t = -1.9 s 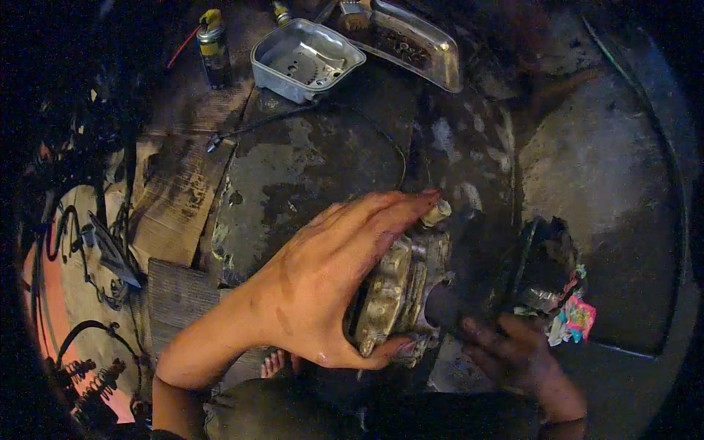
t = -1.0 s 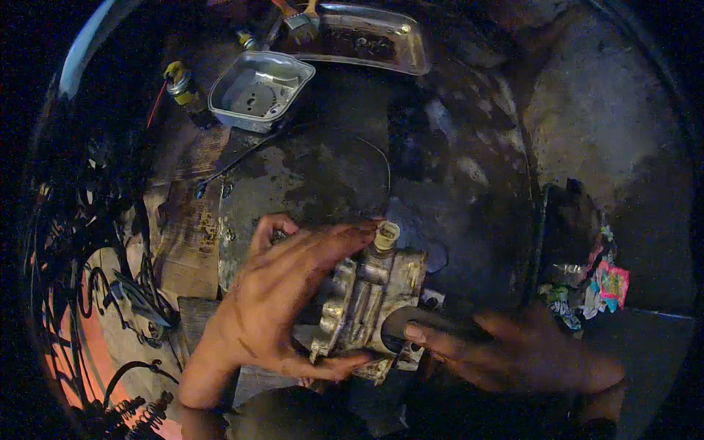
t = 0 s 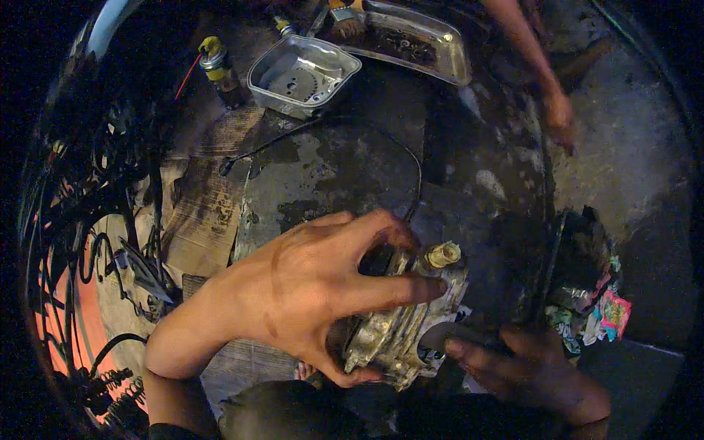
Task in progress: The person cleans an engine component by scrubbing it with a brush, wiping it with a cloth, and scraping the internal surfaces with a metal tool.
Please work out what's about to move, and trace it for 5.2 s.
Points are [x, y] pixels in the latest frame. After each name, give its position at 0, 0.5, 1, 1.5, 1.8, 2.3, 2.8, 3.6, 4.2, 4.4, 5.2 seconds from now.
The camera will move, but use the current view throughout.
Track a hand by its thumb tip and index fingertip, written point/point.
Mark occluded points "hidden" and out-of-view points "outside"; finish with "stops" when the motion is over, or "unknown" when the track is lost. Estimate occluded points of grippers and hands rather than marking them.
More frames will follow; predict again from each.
metal engine cylinder head: [405, 313] [386, 310] [402, 288] [396, 290] [445, 269] [445, 258] [436, 252] [438, 248] [438, 258] [438, 258] [406, 217]
long flat metal file: [475, 342] [525, 347] [517, 330] [515, 330] [542, 310] [509, 296] [508, 291] [481, 318] [494, 304] [503, 300] [467, 276]
left hand: [372, 374]/[431, 293] [347, 357]/[389, 265] [396, 340]/[343, 258] [355, 320]/[341, 216] [422, 299]/[419, 200] [445, 219]/[393, 198] [421, 233]/[384, 203] [417, 268]/[423, 242] [427, 290]/[410, 268] [342, 260]/[319, 161] [357, 133]/[331, 133]
right hand: [473, 362]/[449, 347] [548, 387]/[553, 366] [543, 384]/[524, 376] [549, 384]/[518, 371] [536, 376]/[532, 344] [524, 364]/[532, 318] [524, 358]/[533, 317] [502, 364]/[504, 329] [513, 365]/[520, 326] [516, 361]/[532, 317] [494, 332]/[506, 278]

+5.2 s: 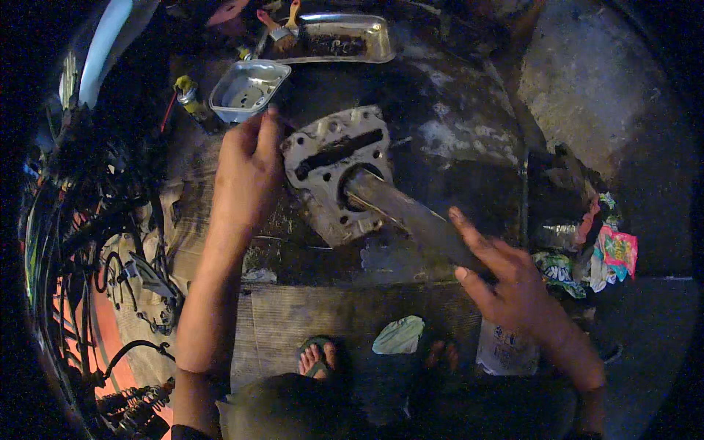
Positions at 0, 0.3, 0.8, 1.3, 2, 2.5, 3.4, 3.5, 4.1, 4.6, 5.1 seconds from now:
metal engine cylinder head: [339, 174] [322, 163] [314, 197] [326, 193] [326, 192] [323, 190] [341, 192] [330, 188] [338, 192] [339, 190] [337, 184]
long flat metal file: [418, 222] [418, 182] [382, 205] [433, 228] [409, 214] [361, 210] [402, 196] [378, 196] [380, 207] [377, 205] [354, 198]
left hand: [277, 115]/[271, 125] [253, 147]/[246, 153] [315, 245]/[273, 137] [329, 256]/[310, 139] [328, 240]/[290, 134] [329, 246]/[292, 136] [334, 250]/[296, 137] [333, 247]/[296, 136] [336, 243]/[302, 133] [335, 247]/[299, 136] [337, 247]/[284, 110]
right hand: [466, 278]/[459, 217] [470, 242]/[452, 176] [461, 275]/[433, 208] [483, 280]/[459, 233] [463, 265]/[439, 215] [433, 261]/[412, 209] [443, 246]/[422, 198] [444, 245]/[425, 197] [453, 250]/[434, 201] [437, 258]/[416, 213] [421, 258]/[400, 209]

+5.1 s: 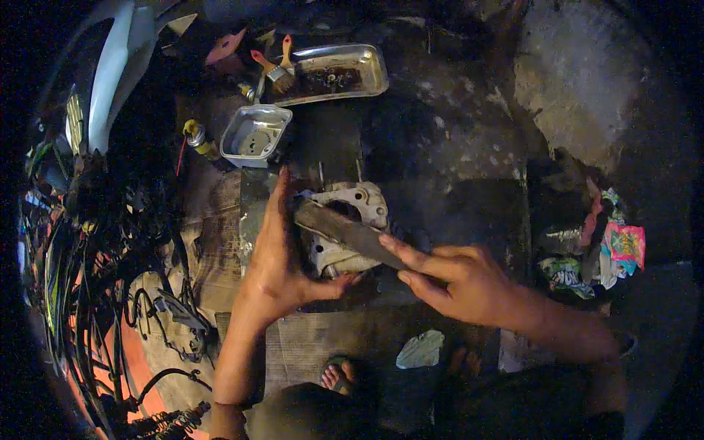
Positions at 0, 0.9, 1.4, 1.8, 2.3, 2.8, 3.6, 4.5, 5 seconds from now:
metal engine cylinder head: [341, 228] [340, 232] [330, 232] [332, 233] [338, 231] [338, 229] [344, 235] [349, 239] [347, 242]
long flat metal file: [357, 236] [376, 217] [357, 214] [396, 225] [393, 207] [396, 184] [400, 225] [369, 214] [383, 174]
left hand: [349, 281]/[285, 165] [343, 281]/[266, 164] [351, 281]/[257, 184] [352, 299]/[274, 204] [349, 288]/[275, 212] [342, 290]/[285, 208] [343, 287]/[295, 205] stops
right hand: [423, 283]/[401, 242] [425, 269]/[404, 223] [424, 269]/[401, 228] [443, 261]/[424, 218] [373, 136]/[391, 127] [377, 133]/[396, 123] [401, 149]/[416, 137] [381, 142]/[396, 132] [389, 133]/[402, 130]

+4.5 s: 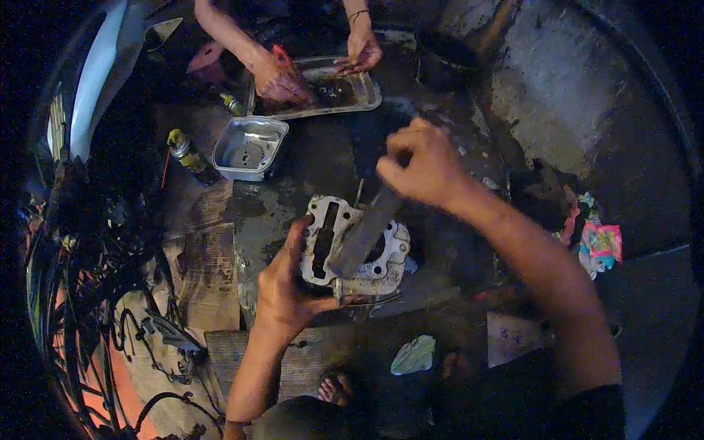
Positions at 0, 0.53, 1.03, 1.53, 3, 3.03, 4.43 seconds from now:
metal engine cylinder head: [353, 250] [352, 253] [350, 257] [352, 259] [363, 263] stops
long flat metal file: [368, 225] [382, 186] [369, 204] [367, 240] [390, 210] [381, 226] [380, 274]
left hand: [349, 296]/[300, 218] [346, 297]/[304, 218] [343, 305]/[304, 224] [345, 303]/[305, 226] [349, 308]/[314, 228] [348, 309]/[314, 229] [353, 313]/[317, 230]
right hand: [381, 156]/[394, 146] [389, 148]/[400, 145] [385, 161]/[399, 158] [387, 162]/[396, 154] [394, 167]/[406, 164] [393, 173]/[404, 170] [402, 174]/[412, 169]

